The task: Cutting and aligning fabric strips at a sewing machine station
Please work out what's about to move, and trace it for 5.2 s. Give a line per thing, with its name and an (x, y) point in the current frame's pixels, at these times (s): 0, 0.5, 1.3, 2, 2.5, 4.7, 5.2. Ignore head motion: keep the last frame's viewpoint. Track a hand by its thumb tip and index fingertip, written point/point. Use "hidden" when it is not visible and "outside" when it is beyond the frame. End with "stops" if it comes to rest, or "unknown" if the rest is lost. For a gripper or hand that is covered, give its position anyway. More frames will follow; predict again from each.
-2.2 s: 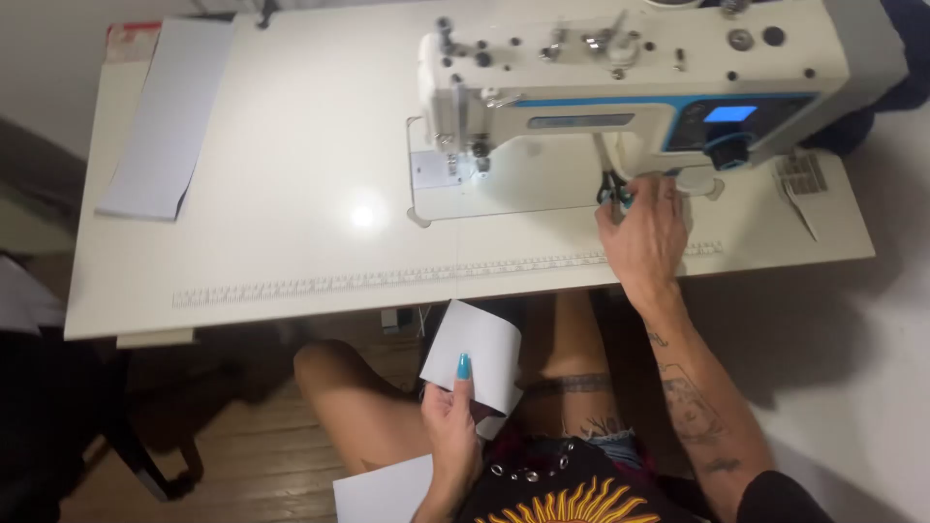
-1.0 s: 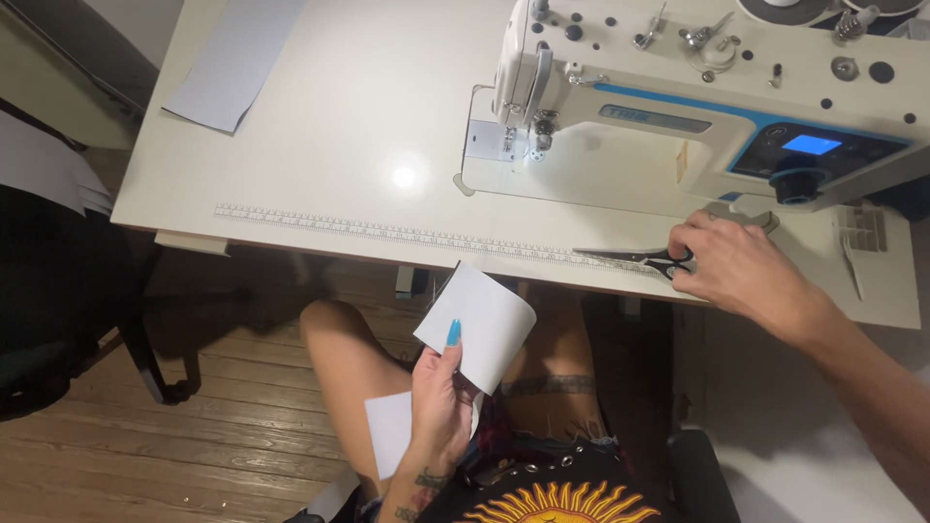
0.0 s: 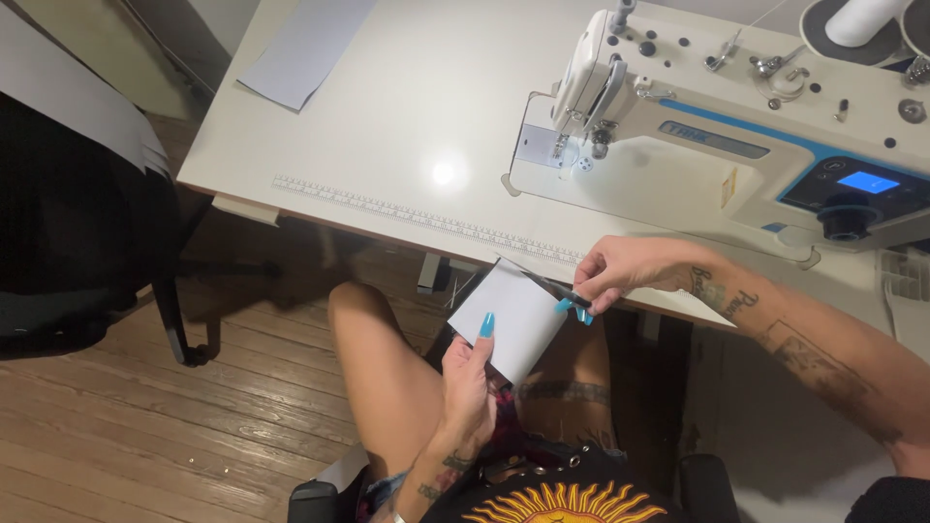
black-handled scissors: (558, 291) (547, 282) (551, 291) (554, 384) (537, 442) (759, 262) (759, 262)
white and black joined fabric strip: (509, 323) (512, 327) (508, 327) (417, 455) (405, 453) hidden hidden
left hand: (488, 326)/(491, 322) (499, 332)/(501, 324) (491, 333)/(489, 319) (449, 415)/(448, 408) (448, 417)/(428, 414) unknown
right hand: (589, 299)/(594, 304) (564, 290)/(572, 299) (577, 294)/(582, 304) (568, 430)/(563, 413) (579, 477)/(547, 474) (503, 258)/(537, 195) (428, 94)/(472, 62)

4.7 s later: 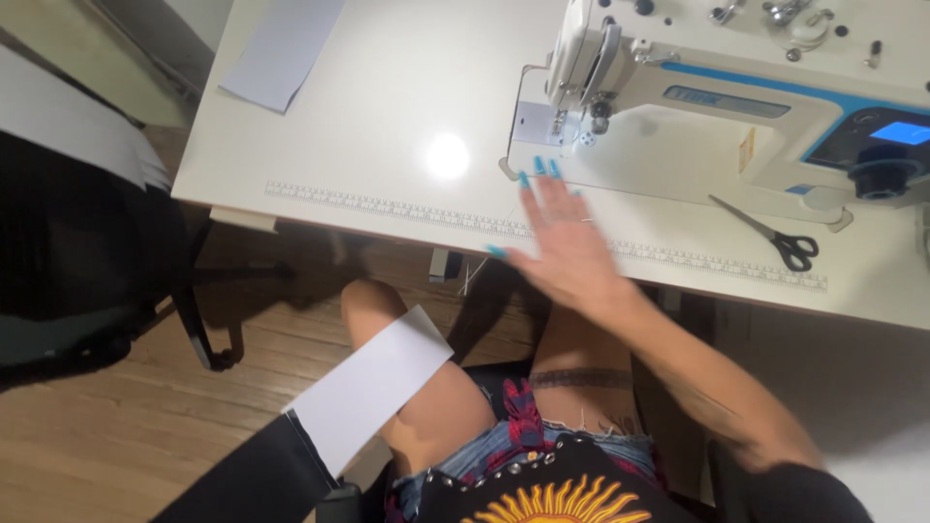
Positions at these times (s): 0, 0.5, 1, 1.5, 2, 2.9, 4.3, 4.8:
white and black joined fabric strip: hidden hidden (297, 412) (430, 299) (504, 359) (593, 326) (460, 171) (435, 168)
right hand: (497, 252)/(529, 180) (403, 82)/(449, 41) (454, 43)/(456, 20) (480, 354)/(544, 264) (545, 321)/(562, 340) (927, 424)/outside (808, 280)/(750, 241) (574, 217)/(562, 184)

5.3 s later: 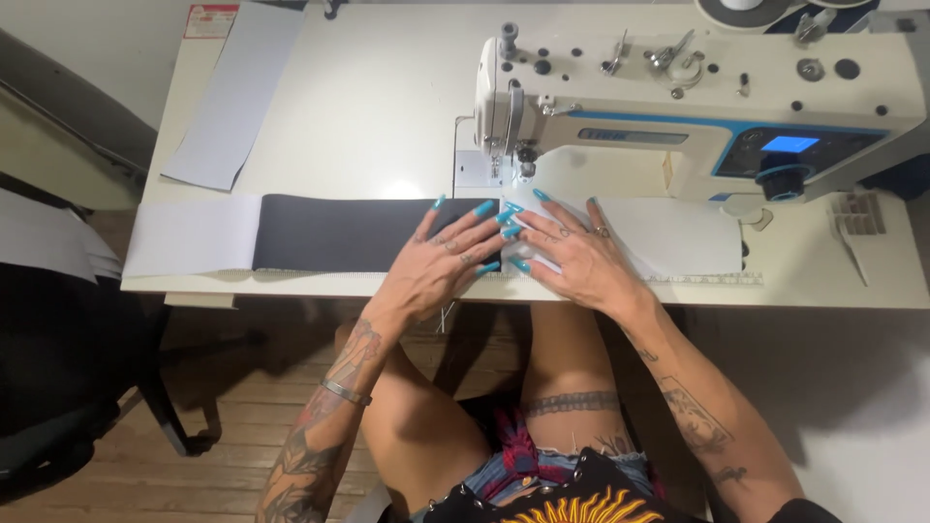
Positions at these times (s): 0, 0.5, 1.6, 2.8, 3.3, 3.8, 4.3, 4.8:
white and black joined fabric strip: (375, 234) (375, 230) (371, 233) (369, 211) (370, 193) stops
left hand: (487, 267)/(510, 233) (481, 274)/(508, 246) (465, 302)/(493, 282) (464, 253)/(478, 217) (459, 227)/(473, 192) (460, 228)/(473, 196) (462, 222)/(474, 188) (461, 221)/(474, 188)
right hand: (523, 264)/(514, 229) (531, 244)/(514, 215) (489, 239)/(493, 213) (499, 286)/(489, 227) (507, 270)/(489, 211) (506, 279)/(489, 212) (506, 267)/(488, 202) (505, 266)/(489, 203)

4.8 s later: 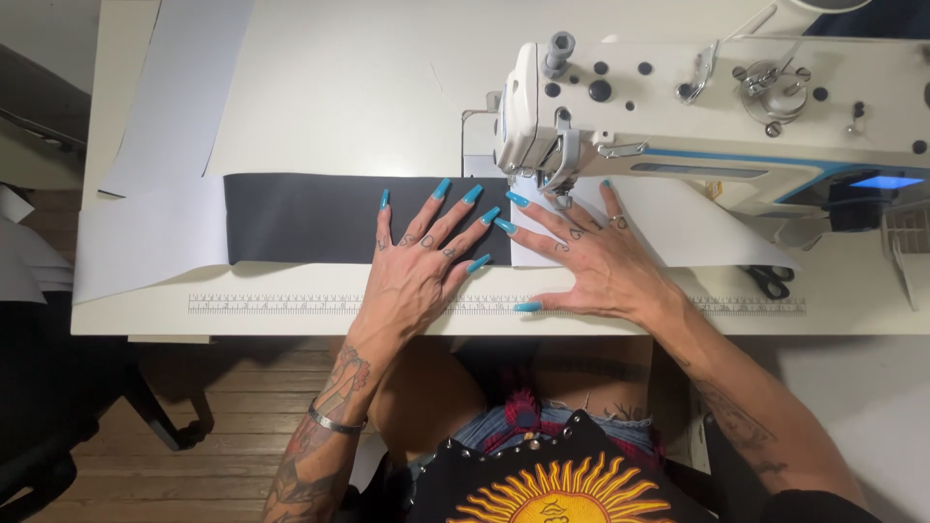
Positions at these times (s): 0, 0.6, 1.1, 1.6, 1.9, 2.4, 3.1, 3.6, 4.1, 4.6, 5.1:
white and black joined fabric strip: (366, 219) (367, 218) (365, 219) (365, 221) (363, 221) (362, 228) (351, 249) (348, 246) (349, 246) (352, 234) (357, 209)
left hand: (478, 259)/(493, 217) (480, 260)/(493, 217) (478, 261)/(492, 218) (477, 263)/(489, 219) (474, 266)/(487, 220) (474, 275)/(485, 227) (466, 287)/(476, 243) (465, 293)/(473, 248) (462, 287)/(474, 245) (466, 271)/(476, 229) (467, 246)/(475, 205)
right hand: (529, 306)/(509, 230) (529, 304)/(509, 229) (529, 303)/(511, 230) (529, 304)/(511, 231) (531, 306)/(512, 239) (539, 336)/(512, 274) (524, 356)/(504, 284) (521, 353)/(503, 283) (521, 352)/(504, 280) (521, 352)/(505, 266) (515, 321)/(506, 245)

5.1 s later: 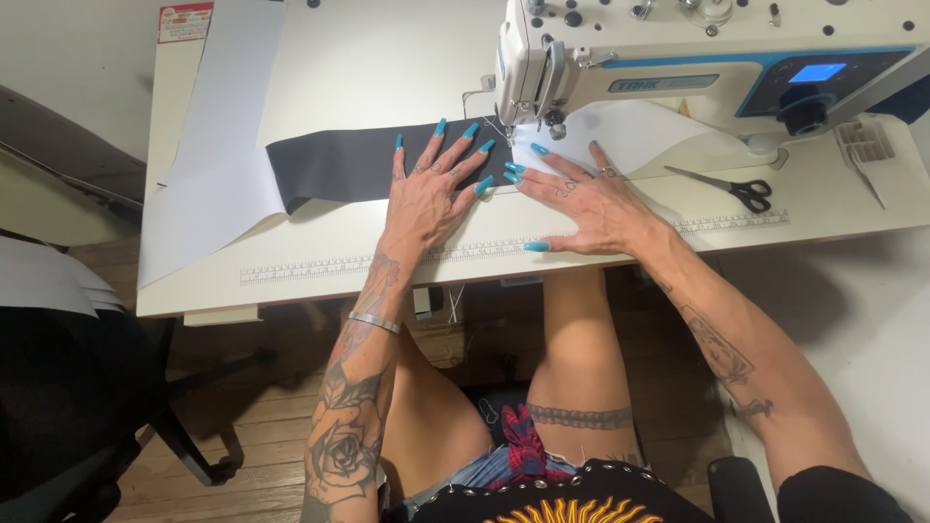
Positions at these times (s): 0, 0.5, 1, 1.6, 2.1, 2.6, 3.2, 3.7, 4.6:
white and black joined fabric strip: (389, 163) (387, 149) (389, 129) (387, 119) (381, 110) (385, 112) (439, 199) (539, 213) (537, 203)
left hand: (486, 181)/(488, 151) (481, 168)/(486, 138) (470, 149)/(481, 119) (471, 138)/(480, 108) (471, 135)/(476, 100) (459, 110)/(473, 60) (463, 117)/(456, 118) (499, 194)/(493, 200) (499, 187)/(502, 201)
right hand: (535, 247)/(518, 184) (544, 220)/(537, 155) (557, 185)/(545, 138) (557, 179)/(550, 131) (570, 185)/(568, 128) (572, 179)/(572, 129) (568, 120)/(575, 119) (546, 153)/(551, 147) (583, 167)/(563, 141)

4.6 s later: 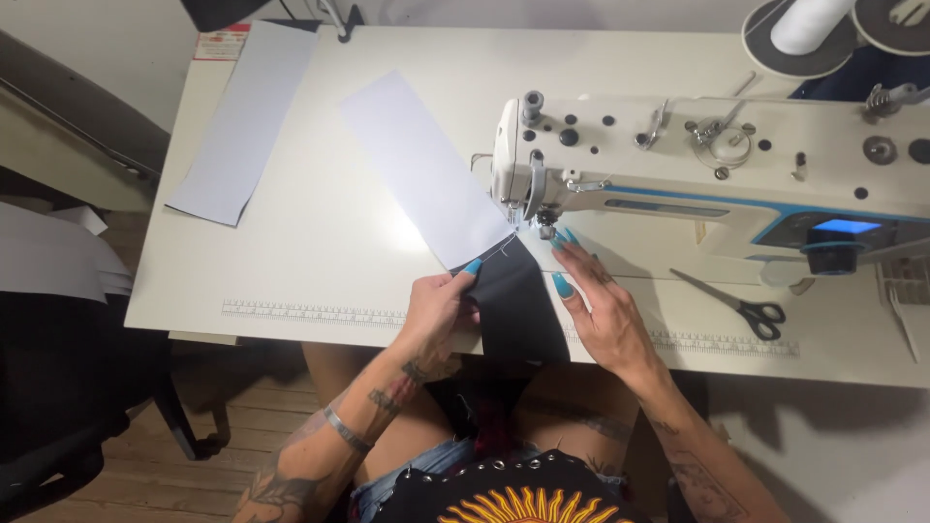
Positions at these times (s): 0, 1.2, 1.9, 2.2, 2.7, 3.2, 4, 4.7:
black-handled scissors: (741, 307) (747, 309) (653, 329) (585, 364) (543, 351) (535, 318) (443, 237) (436, 237)
white and black joined fabric strip: (516, 302) (532, 384) (516, 387) (510, 389) (507, 387) (495, 375) (413, 347) (407, 332)
left hand: (479, 278)/(480, 292) (513, 406)/(494, 434) (488, 402)/(487, 451) (482, 404)/(468, 442) (475, 403)/(504, 420) (459, 390)/(481, 404) (415, 337)/(405, 298) (324, 316)/(341, 318)
right hand: (561, 288)/(548, 251) (775, 345)/(784, 318) (665, 361)/(674, 353) (594, 388)/(601, 385) (554, 368)/(562, 373) (538, 349)/(535, 344) (430, 270)/(430, 268) (414, 271)/(419, 270)

